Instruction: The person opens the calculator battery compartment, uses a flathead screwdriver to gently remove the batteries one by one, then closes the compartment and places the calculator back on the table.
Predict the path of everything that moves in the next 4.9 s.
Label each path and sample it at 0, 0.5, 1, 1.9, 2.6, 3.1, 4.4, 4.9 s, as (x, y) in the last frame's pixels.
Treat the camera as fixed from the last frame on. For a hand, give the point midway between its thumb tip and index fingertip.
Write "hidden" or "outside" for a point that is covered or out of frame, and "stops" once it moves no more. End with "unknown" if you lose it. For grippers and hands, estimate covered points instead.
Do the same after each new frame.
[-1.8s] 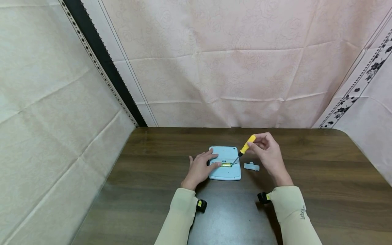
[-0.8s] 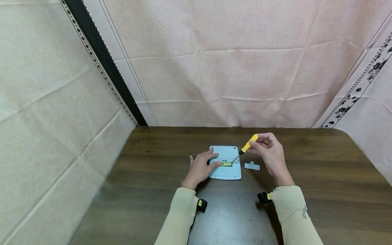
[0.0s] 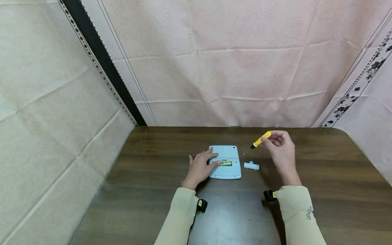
yellow-handled screwdriver: (257, 143) (264, 142) (270, 142) (275, 143) (278, 147) (279, 151) stops
right hand: (263, 136) (271, 136) (277, 137) (279, 139) (281, 147) (281, 152) (279, 157) (278, 154)

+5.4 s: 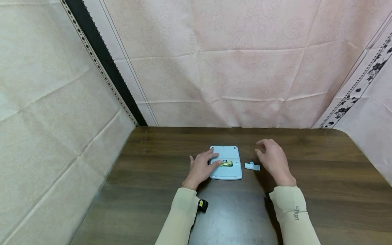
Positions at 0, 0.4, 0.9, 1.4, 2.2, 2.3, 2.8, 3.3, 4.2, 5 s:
green battery: (227, 164) (227, 164) (227, 164) (224, 164) (223, 165) (223, 164) (224, 162) (228, 154) (238, 145) (243, 147)
right hand: (256, 148) (238, 154) (223, 163) (222, 165) (222, 165) (222, 164) (223, 163) (227, 155) (238, 145) (243, 147)

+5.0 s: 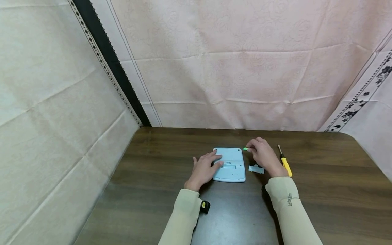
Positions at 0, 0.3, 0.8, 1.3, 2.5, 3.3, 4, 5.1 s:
right hand: (247, 149) (248, 150) (249, 151) (249, 151) (251, 151) (253, 163) (255, 168) (251, 158)

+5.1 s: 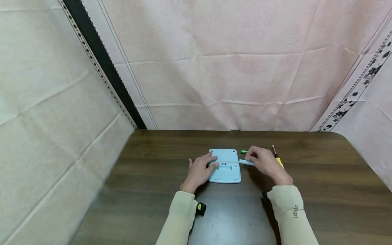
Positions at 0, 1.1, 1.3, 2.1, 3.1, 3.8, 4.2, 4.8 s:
light blue battery cover: (247, 163) (227, 164) (225, 165) stops
right hand: (246, 158) (227, 162) stops

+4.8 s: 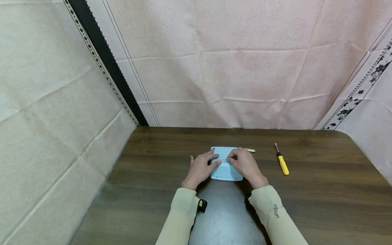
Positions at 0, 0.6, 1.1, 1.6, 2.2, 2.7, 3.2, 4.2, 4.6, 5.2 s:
light blue calculator: (226, 164) (226, 164) (226, 164) (226, 164) (225, 160) (225, 157) (226, 152) (224, 151) stops
right hand: (227, 160) (234, 158) (237, 157) (236, 156) (237, 154) (238, 154) (238, 149) stops

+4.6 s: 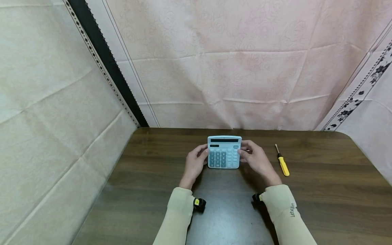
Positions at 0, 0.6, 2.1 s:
light blue calculator: (224, 152) (223, 154) (223, 161)
left hand: (207, 146) (207, 148) (208, 155)
right hand: (237, 146) (237, 149) (236, 157)

